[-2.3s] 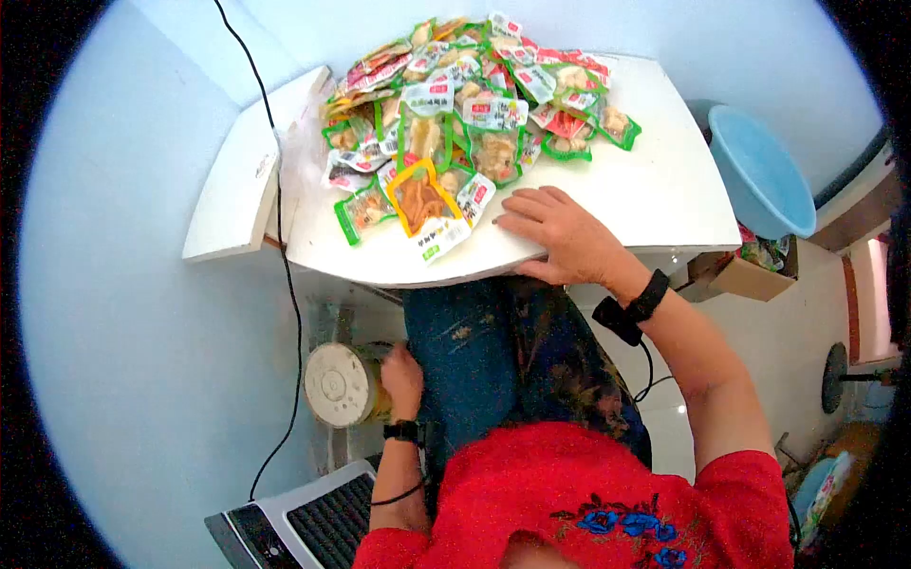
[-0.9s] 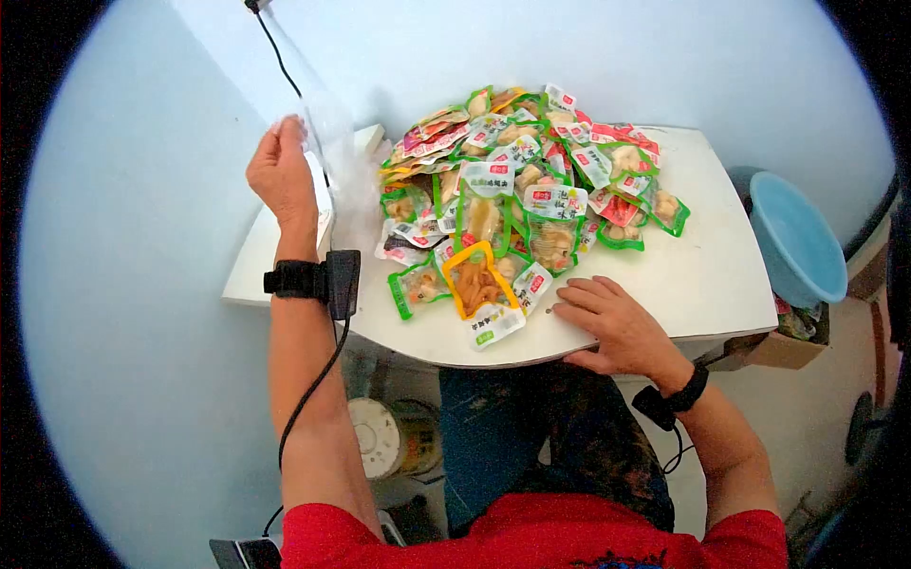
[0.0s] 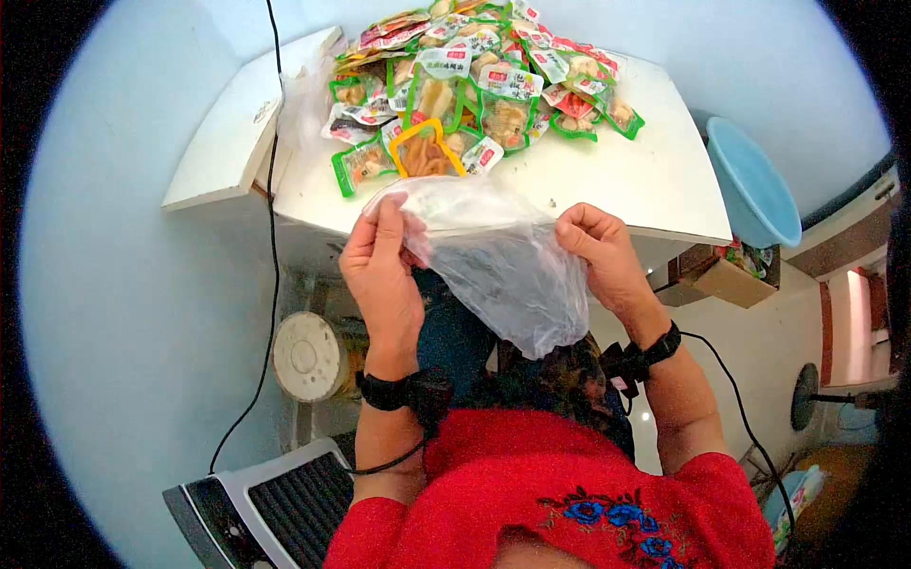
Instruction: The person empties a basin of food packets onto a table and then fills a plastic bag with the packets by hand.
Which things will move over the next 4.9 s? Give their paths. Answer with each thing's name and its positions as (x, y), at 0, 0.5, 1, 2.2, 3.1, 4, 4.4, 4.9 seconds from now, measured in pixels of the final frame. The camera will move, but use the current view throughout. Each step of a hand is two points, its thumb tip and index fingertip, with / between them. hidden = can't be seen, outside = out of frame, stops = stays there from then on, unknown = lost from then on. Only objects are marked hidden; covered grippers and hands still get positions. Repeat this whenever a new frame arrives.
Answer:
clear plastic zip bag: (491, 256) (463, 260) (455, 252) (440, 271) (384, 239) (287, 178) (279, 169) (278, 166)
small green-edged snack packet: (364, 165) (364, 165) (364, 165) (364, 165) (364, 165) (364, 165) (364, 165) (398, 149)
yellow-edged snack packet: (427, 156) (427, 156) (427, 156) (427, 156) (427, 156) (427, 156) (427, 156) (444, 147)
left hand: (386, 205)/(403, 195) (361, 235)/(376, 222) (483, 312)/(491, 304) (409, 308)/(413, 301) (326, 266)/(321, 252) (372, 191)/(344, 162) (326, 160)/(331, 149) (325, 168)/(325, 154)
right hand: (561, 225)/(557, 229) (549, 267)/(546, 268) (532, 270)/(526, 266) (511, 328)/(508, 307) (444, 211)/(464, 201) (356, 164)/(366, 173) (408, 125)/(382, 78) (405, 111)/(386, 84)

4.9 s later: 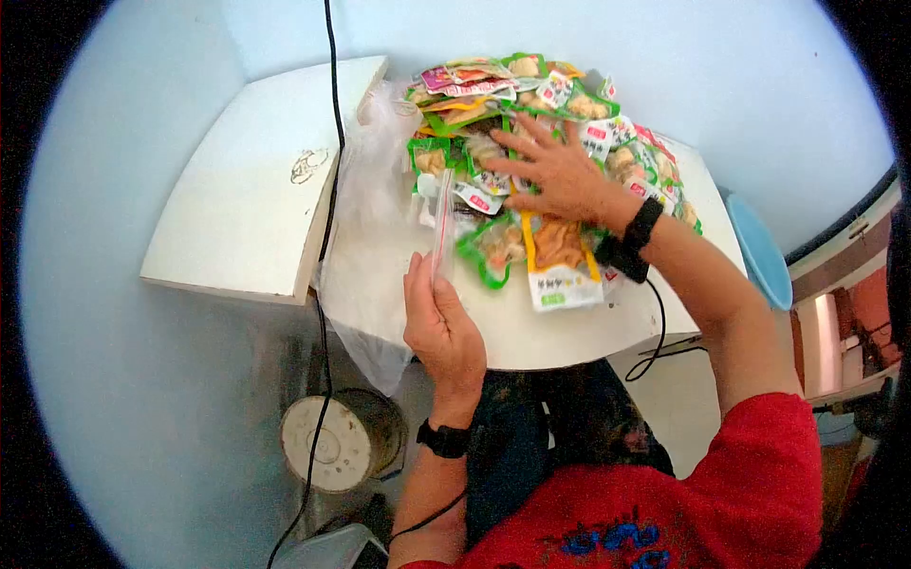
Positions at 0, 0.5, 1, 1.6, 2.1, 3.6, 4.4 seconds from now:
clear plastic zip bag: (384, 284) (387, 279) (394, 281) (413, 286) (415, 293) (470, 307) (536, 319)
small green-edged snack packet: (498, 248) (518, 174) (517, 199) (531, 220) (523, 211) (595, 308) (611, 333)
yellow-edged snack packet: (561, 256) (565, 186) (618, 246) stops
pile of snack packets: (544, 145) (535, 138) (557, 143) (569, 151) stops
left hand: (440, 282)/(428, 257) (444, 274)/(434, 254) (456, 275)/(436, 255) (470, 280)/(465, 267) (478, 285)/(474, 271) (540, 309)/(535, 295) (581, 341)/(571, 317)
right hand: (511, 202)/(489, 162) (528, 143)/(520, 115) (536, 155)/(529, 114) (566, 259)/(562, 243) (544, 243)/(536, 225) (622, 305)/(627, 300) (632, 311)/(625, 304)

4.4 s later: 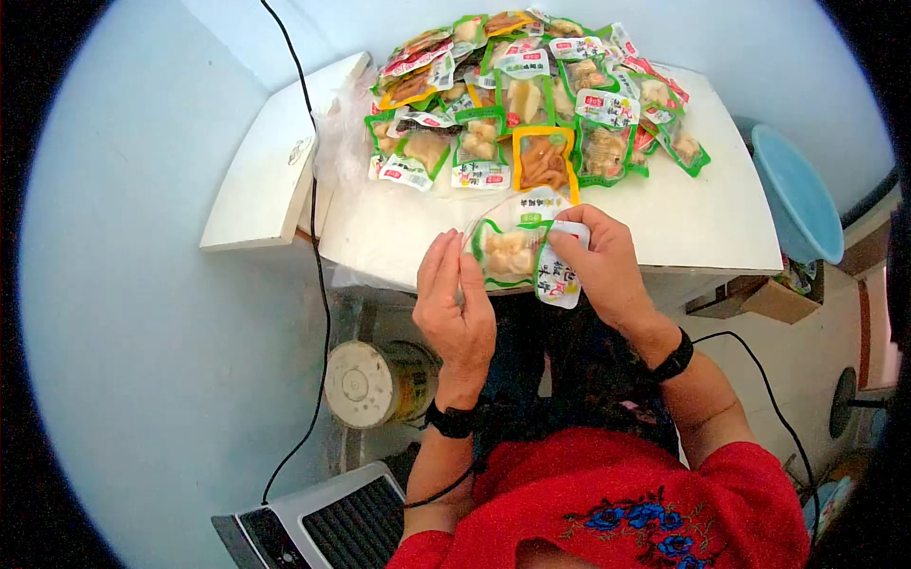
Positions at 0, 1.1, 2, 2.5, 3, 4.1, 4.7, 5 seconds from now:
small green-edged snack packet: (524, 256) (404, 249) (392, 255) (398, 254) (409, 251) (408, 248) (396, 251) (397, 254)
small green-edged snack packet: (480, 147) (480, 147) (476, 149) (515, 149) (553, 243) (549, 253) (477, 224) (460, 214)
left hand: (468, 258)/(459, 235) (472, 256)/(471, 230) (482, 274)/(466, 246) (472, 270)/(465, 259) (466, 263)/(459, 254) (478, 256)/(472, 239) (469, 264)/(463, 243) (475, 271)/(472, 245)
right hand: (553, 234)/(551, 228) (456, 256)/(448, 254) (475, 124)/(492, 103) (490, 116)/(480, 109) (558, 217)/(560, 159) (576, 237)/(567, 222) (507, 221)/(493, 205) (495, 221)/(480, 203)

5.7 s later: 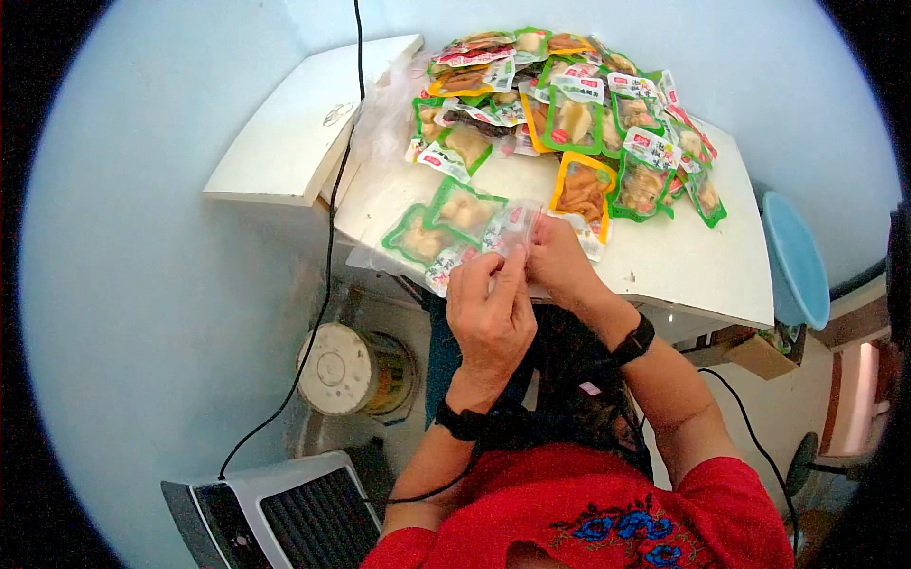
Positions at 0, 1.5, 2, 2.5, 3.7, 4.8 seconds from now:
small green-edged snack packet: (477, 216) (460, 208) (462, 211) (454, 211) stops
yellow-edged snack packet: (584, 201) (584, 207) (639, 225) (557, 273) (443, 246) (433, 252)
right hand: (505, 234)/(495, 232) (587, 233)/(609, 224) (657, 220)/(656, 215) (594, 248)/(583, 236) (488, 254)/(479, 229) (589, 135)/(604, 104)

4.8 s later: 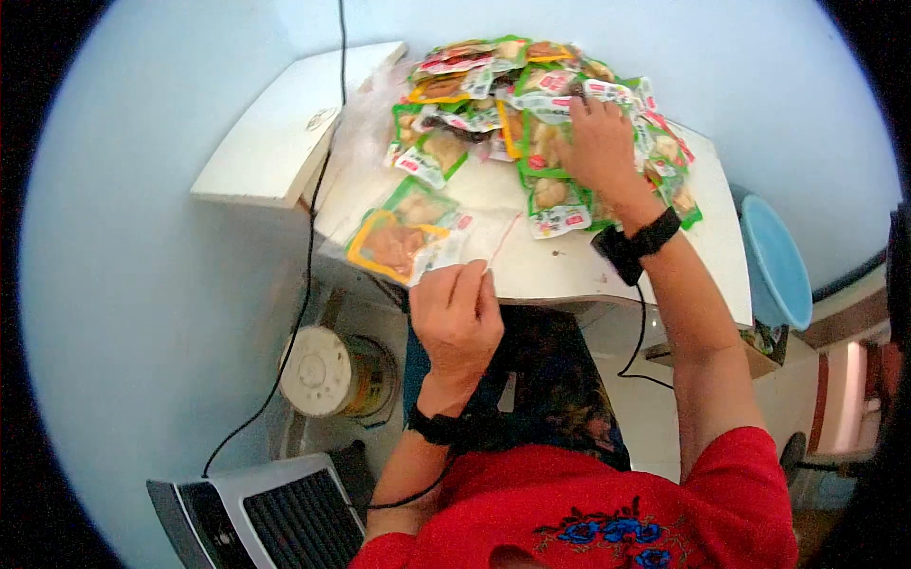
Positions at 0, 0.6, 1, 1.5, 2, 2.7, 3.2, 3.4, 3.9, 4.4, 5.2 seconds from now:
clear plastic zip bag: (421, 238) (417, 236) (420, 236) (411, 238) (416, 239) (426, 237) (433, 241) (434, 223) (461, 211) (527, 218) (558, 213)
small green-edged snack packet: hidden hidden hidden hidden hidden hidden hidden hidden (508, 267) (565, 271) (591, 269)
small green-edged snack packet: (426, 209) (420, 208) (425, 206) (426, 207) (426, 206) hidden hidden hidden (443, 287) (497, 274) (518, 269)
yellow-edged snack packet: (399, 249) (397, 247) (398, 247) (397, 247) (397, 247) (392, 250) (389, 248) (362, 243) hidden hidden hidden
large green packet with pale strips: (545, 139) (543, 148) (538, 146) (553, 184) (530, 269) (425, 210) (434, 214) (434, 210) hidden hidden hidden
left hand: (485, 276)/(483, 263) (483, 276)/(480, 270) (483, 279)/(480, 270) (477, 270)/(473, 263) (478, 263)/(476, 255) (502, 307)/(479, 273) (457, 295)/(468, 264) (421, 249)/(423, 217) (305, 115)/(346, 110) (402, 136)/(432, 133) (523, 143)/(516, 129)
right hand: (562, 140)/(578, 110) (559, 117)/(553, 91) (548, 111)/(560, 100) (607, 174)/(592, 158) (567, 280)/(552, 253) (478, 236)/(468, 233) (532, 238)/(503, 206) (517, 222)/(503, 199) (560, 100)/(559, 114) (625, 139)/(611, 143) (623, 136)/(615, 142)

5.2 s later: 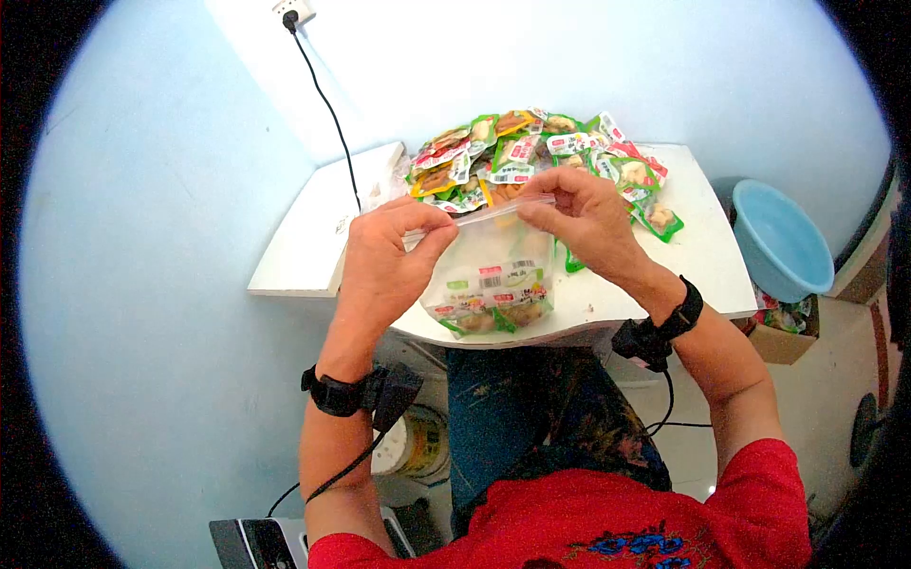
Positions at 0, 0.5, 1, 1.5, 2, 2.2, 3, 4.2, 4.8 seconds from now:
clear plastic zip bag: (487, 270) (483, 273) (479, 271) (499, 286) (502, 312) (502, 325) (503, 328) (547, 321) (786, 197)
small green-edged snack packet: (521, 303) (520, 304) (518, 303) hidden hidden hidden hidden (574, 315) hidden
small green-edged snack packet: (467, 313) (466, 314) (465, 311) hidden hidden hidden hidden (520, 325) hidden
left hand: (449, 233)/(445, 224) (427, 240)/(424, 230) (400, 239)/(396, 223) (451, 258)/(445, 254) (482, 270)/(479, 277) (486, 293)/(487, 297) (483, 307)/(488, 293) (530, 337)/(526, 319) (551, 275)/(547, 267)
right hand: (522, 201)/(524, 205) (509, 211)/(511, 214) (515, 208)/(515, 213) (521, 316)/(506, 259) (533, 347)/(520, 317) (537, 335)/(538, 275) (530, 327)/(521, 306) (573, 336)/(562, 325) (792, 202)/(786, 196)

